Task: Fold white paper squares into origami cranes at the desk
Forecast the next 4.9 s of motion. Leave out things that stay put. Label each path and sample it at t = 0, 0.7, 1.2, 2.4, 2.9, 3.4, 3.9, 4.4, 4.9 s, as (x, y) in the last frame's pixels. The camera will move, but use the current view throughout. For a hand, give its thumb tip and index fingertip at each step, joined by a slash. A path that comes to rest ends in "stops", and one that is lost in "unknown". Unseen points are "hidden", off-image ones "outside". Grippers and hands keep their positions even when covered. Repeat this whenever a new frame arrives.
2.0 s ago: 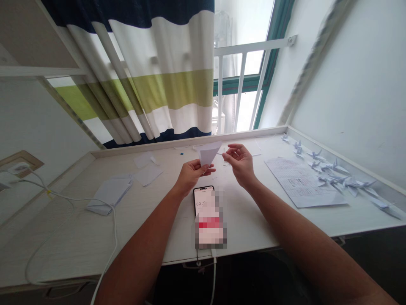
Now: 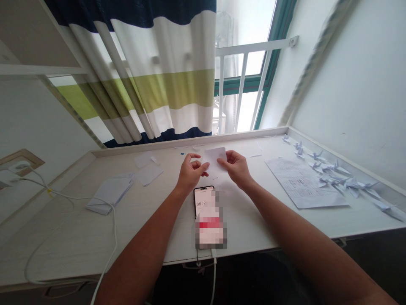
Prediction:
white origami paper square: (215, 160) (214, 163) (200, 155) (210, 160) (216, 162) (210, 159) (211, 160) stops
left hand: (211, 162)/(200, 158) (211, 162)/(210, 165) (204, 158)/(202, 157) (209, 162)/(212, 157) (210, 164)/(215, 162) (205, 160)/(202, 160) (211, 166)/(212, 158) (217, 166)/(216, 163) (217, 166)/(217, 164)
right hand: (217, 158)/(221, 158) (219, 155)/(219, 159) (210, 169)/(203, 165) (220, 156)/(220, 158) (222, 154)/(221, 156) (220, 155)/(220, 159) (219, 155)/(220, 159) (222, 154)/(223, 154) (222, 154)/(223, 154)

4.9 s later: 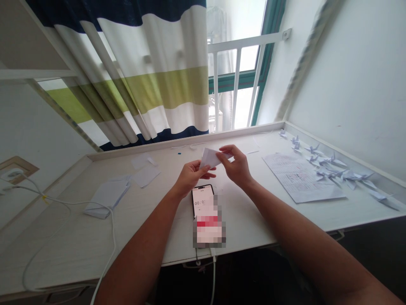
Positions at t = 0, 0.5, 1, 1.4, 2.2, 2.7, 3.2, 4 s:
white origami paper square: (210, 158) (207, 156) (203, 152) (207, 158) (203, 153) (208, 157) (210, 159) (212, 162)
left hand: (213, 164)/(213, 162) (202, 156)/(207, 159) (196, 152)/(196, 154) (203, 159)/(200, 155) (201, 156)/(196, 155) (210, 163)/(215, 162) (212, 172)/(212, 160) (214, 172)/(212, 161)
right hand: (218, 152)/(219, 151) (217, 154)/(215, 154) (213, 156)/(213, 150) (221, 150)/(225, 145) (210, 160)/(209, 158) (213, 154)/(218, 157) (211, 159)/(216, 144) (211, 159)/(217, 142)

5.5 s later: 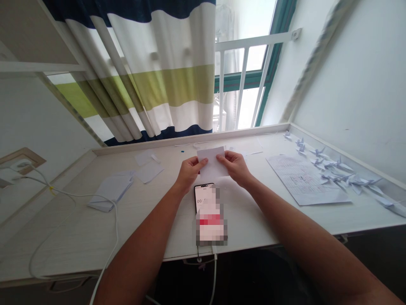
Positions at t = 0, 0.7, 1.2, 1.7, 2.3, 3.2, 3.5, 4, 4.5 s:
white origami paper square: (212, 162) (210, 156) (206, 155) (209, 156) (212, 160) (211, 154) (214, 155) (213, 157) (213, 159)
left hand: (210, 158)/(209, 159) (207, 156)/(205, 160) (200, 153)/(197, 146) (207, 161)/(203, 150) (212, 163)/(213, 159) (210, 158)/(214, 153) (216, 166)/(218, 158) (201, 149)/(217, 157) (214, 166)/(216, 161)
right hand: (217, 155)/(216, 158) (218, 152)/(217, 156) (211, 167)/(205, 164) (211, 165)/(212, 165) (213, 160)/(213, 163) (214, 157)/(218, 148) (216, 157)/(218, 149) (216, 157)/(218, 150) (212, 161)/(217, 152)

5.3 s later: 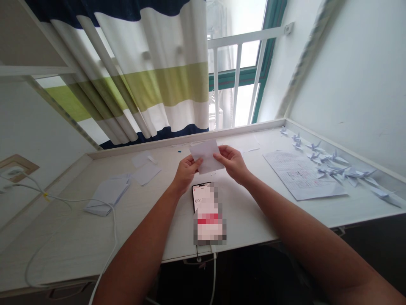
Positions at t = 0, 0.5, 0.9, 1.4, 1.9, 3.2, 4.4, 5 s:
white origami paper square: (207, 156) (201, 156) (203, 158) (205, 159) (206, 161) (202, 163) (201, 155) (198, 156)
left hand: (206, 157)/(206, 154) (196, 151)/(198, 154) (198, 152)/(200, 157) (201, 154)/(203, 158) (203, 155)/(204, 158) (197, 150)/(201, 156) (194, 148)/(195, 148) (186, 147)/(186, 147)
right hand: (213, 153)/(214, 151) (213, 153)/(213, 156) (214, 151)/(214, 154) (213, 154)/(215, 152) (213, 154)/(214, 155) (208, 156)/(208, 159) (213, 153)/(216, 147) (211, 162)/(200, 158)

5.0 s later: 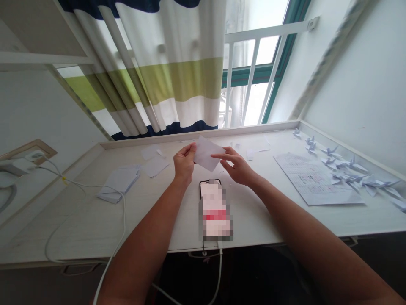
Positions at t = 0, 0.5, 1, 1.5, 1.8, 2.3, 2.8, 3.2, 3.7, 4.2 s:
white origami paper square: (208, 153) (213, 153) (218, 153) (217, 154) (218, 157) stops
left hand: (197, 143)/(196, 143) (207, 147)/(206, 146) (218, 154)/(213, 154) (218, 155)/(212, 154) (224, 164)/(217, 157) (223, 163)/(224, 154) (227, 162)/(226, 157) (226, 161)/(225, 156) (225, 163)/(223, 155) (226, 165)/(225, 161)
right hand: (222, 160)/(211, 156) (218, 155)/(219, 155) (227, 146)/(230, 148) (223, 151)/(227, 152) (224, 149)/(227, 151) (226, 148)/(231, 142) stops

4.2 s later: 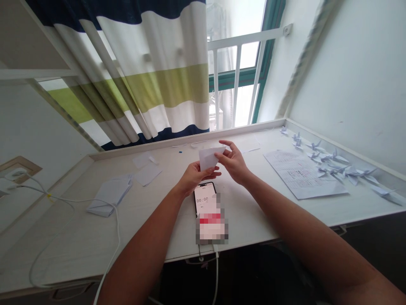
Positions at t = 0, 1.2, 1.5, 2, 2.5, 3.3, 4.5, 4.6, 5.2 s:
white origami paper square: (210, 158) (214, 157) (215, 157) (214, 156) (217, 154) (216, 153) (197, 156) (198, 154) (201, 155)
left hand: (217, 166)/(216, 163) (222, 167)/(220, 168) (220, 165)/(220, 169) (211, 157)/(219, 164) (223, 166)/(221, 167) (214, 159)/(216, 165) (193, 150)/(193, 151) (194, 151)/(192, 150) (200, 153)/(199, 152)
right hand: (215, 152)/(219, 143) (215, 151)/(221, 144) (216, 150)/(221, 144) (216, 150)/(223, 143) (217, 149)/(226, 140) (218, 148)/(226, 137) (212, 164)/(202, 153) (211, 165)/(203, 153) (206, 166)/(203, 165)

